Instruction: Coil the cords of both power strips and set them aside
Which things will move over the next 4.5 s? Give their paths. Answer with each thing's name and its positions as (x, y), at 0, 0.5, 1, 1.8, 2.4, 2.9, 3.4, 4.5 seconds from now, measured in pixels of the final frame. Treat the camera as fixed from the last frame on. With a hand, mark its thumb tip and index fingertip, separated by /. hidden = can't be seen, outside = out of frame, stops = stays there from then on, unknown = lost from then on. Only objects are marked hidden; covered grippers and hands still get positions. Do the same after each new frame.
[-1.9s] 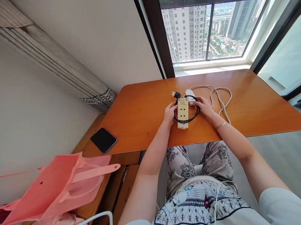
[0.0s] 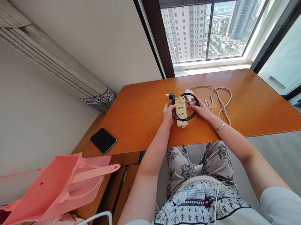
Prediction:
yellow power strip with black cord: (181, 111) (182, 112) (182, 115) (182, 115) (181, 116) (182, 126) stops
left hand: (175, 105)/(173, 102) (175, 104)/(172, 100) (173, 102)/(171, 98) (174, 107)/(176, 99) (176, 107)/(177, 100) (178, 110)/(179, 102) (177, 103)/(177, 99) (171, 101)/(172, 99)
right hand: (190, 106)/(190, 100) (189, 107)/(189, 99) (194, 97)/(192, 98) (196, 103)/(193, 101) (195, 105)/(191, 103) (192, 107)/(189, 105) (201, 97)/(199, 96) (193, 105)/(193, 99)

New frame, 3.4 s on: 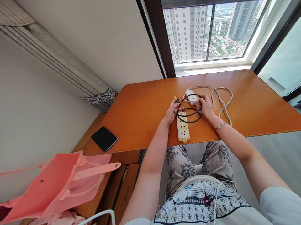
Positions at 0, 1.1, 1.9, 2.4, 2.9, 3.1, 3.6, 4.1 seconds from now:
left hand: (178, 103)/(177, 98) (172, 100)/(173, 99) (174, 100)/(176, 99) (171, 100)/(173, 99) (175, 101)/(177, 99) (175, 100)/(176, 98) (179, 102)/(180, 99) (179, 104)/(180, 98)
right hand: (201, 97)/(199, 96) (193, 105)/(194, 98) (194, 110)/(192, 108) (194, 111)/(195, 110) (195, 109)/(195, 109) (192, 106)/(191, 103) (191, 103)/(189, 99) (196, 97)/(189, 97)

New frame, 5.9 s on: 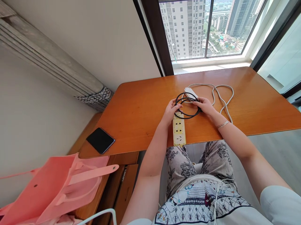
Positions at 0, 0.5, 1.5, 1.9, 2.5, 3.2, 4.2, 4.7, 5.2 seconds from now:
left hand: (180, 104)/(179, 100) (180, 104)/(180, 101) (181, 110)/(180, 100) (185, 104)/(183, 103) (183, 104)/(183, 104) (179, 103)/(181, 102) (173, 100)/(174, 101) (170, 99)/(173, 99) (168, 97)/(170, 99)
right hand: (191, 102)/(193, 104) (192, 101)/(193, 101) (192, 102)/(194, 106) (193, 100)/(196, 103) (194, 99)/(194, 101) (194, 100)/(193, 101) (215, 92)/(214, 88) (205, 105)/(200, 98) (192, 119)/(195, 118)

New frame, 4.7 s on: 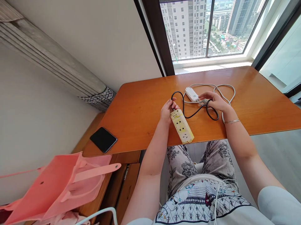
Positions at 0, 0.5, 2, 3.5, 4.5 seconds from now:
yellow power strip with black cord: (182, 126) (180, 126) (185, 133) (188, 132) (190, 129)
left hand: (171, 99)/(174, 99) (168, 97)/(171, 98) (185, 106)/(187, 105) (178, 99)/(178, 107) (178, 98)/(179, 106)
right hand: (206, 104)/(200, 98) (193, 118)/(196, 117) (193, 104)/(194, 106) (195, 93)/(192, 98) (191, 101)/(192, 102)

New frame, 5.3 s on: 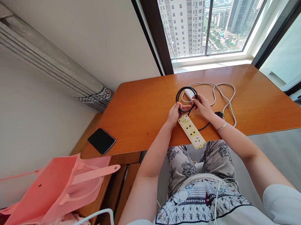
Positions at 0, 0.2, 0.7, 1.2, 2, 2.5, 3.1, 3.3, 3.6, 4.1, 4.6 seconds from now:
yellow power strip with black cord: (191, 131) (191, 132) (190, 131) (191, 131) (192, 132) (189, 130) (185, 126) (185, 126) (186, 127) (187, 128) (190, 128)
left hand: (180, 98)/(179, 108) (180, 98)/(180, 108) (176, 98)/(176, 107) (177, 98)/(178, 106) (179, 99)/(181, 108) (174, 96)/(177, 107) (162, 95)/(167, 105) (163, 94)/(167, 105) (168, 94)/(172, 105) (172, 96)/(176, 105) (181, 99)/(181, 105)
right hand: (192, 98)/(192, 99) (191, 98)/(192, 99) (188, 102)/(191, 103) (187, 103)/(191, 104) (189, 100)/(192, 101) (189, 106)/(188, 105) (195, 122)/(196, 122) (195, 114)/(194, 114) (194, 108)/(191, 109) (192, 103)/(188, 103) (193, 97)/(187, 98)

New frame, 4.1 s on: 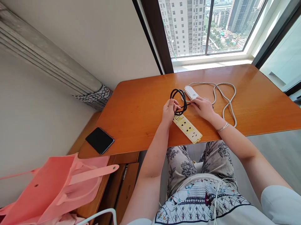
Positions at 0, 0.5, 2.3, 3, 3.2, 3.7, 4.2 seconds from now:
yellow power strip with black cord: (187, 128) (190, 128) (194, 129) (198, 129) (196, 129) stops
left hand: (172, 95)/(176, 104) (181, 99)/(181, 104) (177, 97)/(179, 106) (180, 99)/(181, 107) (180, 100)/(180, 107) stops
right hand: (192, 103)/(188, 103) (193, 97)/(188, 97) unknown

